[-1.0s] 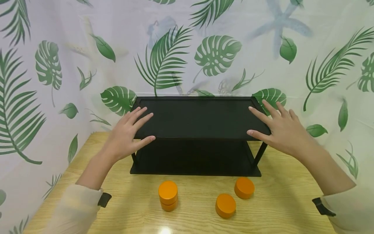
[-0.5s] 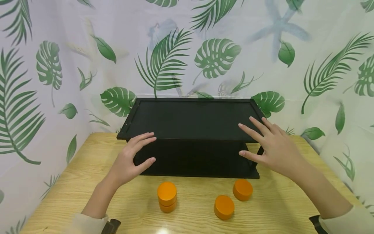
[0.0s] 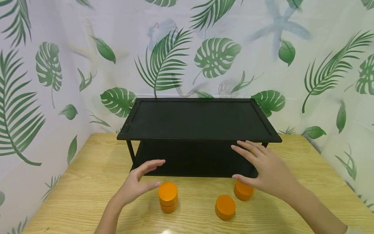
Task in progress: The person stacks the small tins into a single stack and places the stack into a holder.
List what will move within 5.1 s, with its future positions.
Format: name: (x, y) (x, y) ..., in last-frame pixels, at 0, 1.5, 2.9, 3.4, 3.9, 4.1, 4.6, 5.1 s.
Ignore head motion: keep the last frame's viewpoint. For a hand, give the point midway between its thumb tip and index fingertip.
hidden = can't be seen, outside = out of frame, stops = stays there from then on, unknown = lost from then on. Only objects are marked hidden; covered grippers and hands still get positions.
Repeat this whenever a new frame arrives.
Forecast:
small round orange tin: (225, 207) (225, 207) (225, 207) (224, 207) (225, 208) (225, 207) (224, 204) (224, 199)
left hand: (170, 167) (177, 188) (177, 191) (177, 191) (178, 190) stops
right hand: (234, 158) (227, 190) (226, 198) (226, 199) (226, 199) (226, 199) (225, 195) (225, 190)

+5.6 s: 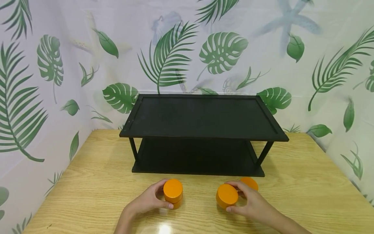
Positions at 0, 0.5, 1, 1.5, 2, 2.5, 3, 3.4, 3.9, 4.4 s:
small round orange tin: (227, 196) (225, 195) (223, 194) (220, 193) (219, 190) (217, 189) (214, 188) (211, 187) (208, 186) (206, 186)
right hand: (228, 188) (226, 188) (224, 186) (222, 186) (221, 183) (219, 183) (216, 182) (213, 182) (211, 181) (208, 181)

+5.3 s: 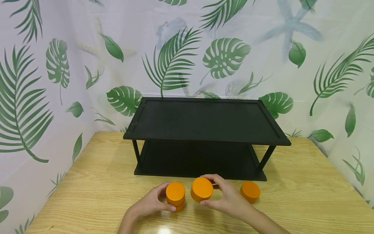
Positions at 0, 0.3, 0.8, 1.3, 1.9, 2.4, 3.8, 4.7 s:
small round orange tin: (202, 190) (200, 190) (197, 190) (195, 189) (192, 187) (189, 187) (182, 187) (178, 188)
right hand: (204, 183) (203, 183) (201, 184) (199, 183) (196, 181) (193, 181) (187, 182) (183, 181)

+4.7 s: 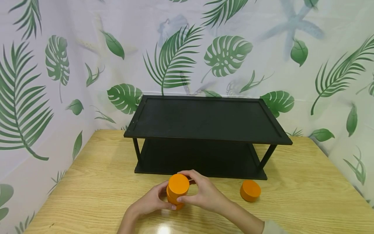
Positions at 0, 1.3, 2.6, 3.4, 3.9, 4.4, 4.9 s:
right hand: (183, 180) (182, 180) (182, 180) (183, 178) (196, 178) (219, 175) (242, 172)

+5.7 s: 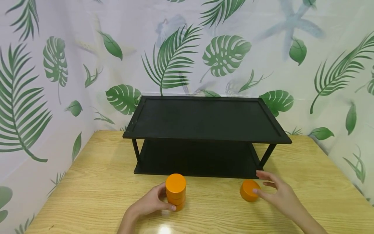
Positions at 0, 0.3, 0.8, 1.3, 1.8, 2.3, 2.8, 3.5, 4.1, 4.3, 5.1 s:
small round orange tin: (250, 190) (250, 190) (250, 190) (250, 190) (250, 190) (249, 188) (245, 187) (240, 187) (237, 187) (235, 188) (230, 187)
right hand: (254, 174) (254, 177) (251, 180) (249, 183) (249, 183) (248, 181) (244, 181) (239, 181) (236, 181) (235, 182) (232, 182)

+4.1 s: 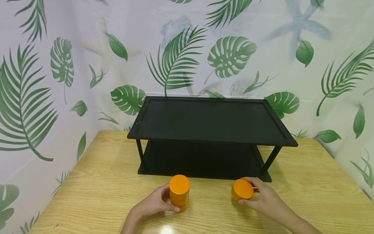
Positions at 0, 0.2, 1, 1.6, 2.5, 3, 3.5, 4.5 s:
small round orange tin: (243, 190) (241, 191) (237, 190) (234, 190) (230, 189) (227, 188) (225, 187) (220, 185)
right hand: (240, 183) (239, 184) (236, 184) (233, 184) (228, 183) (227, 182) (225, 181) (220, 179)

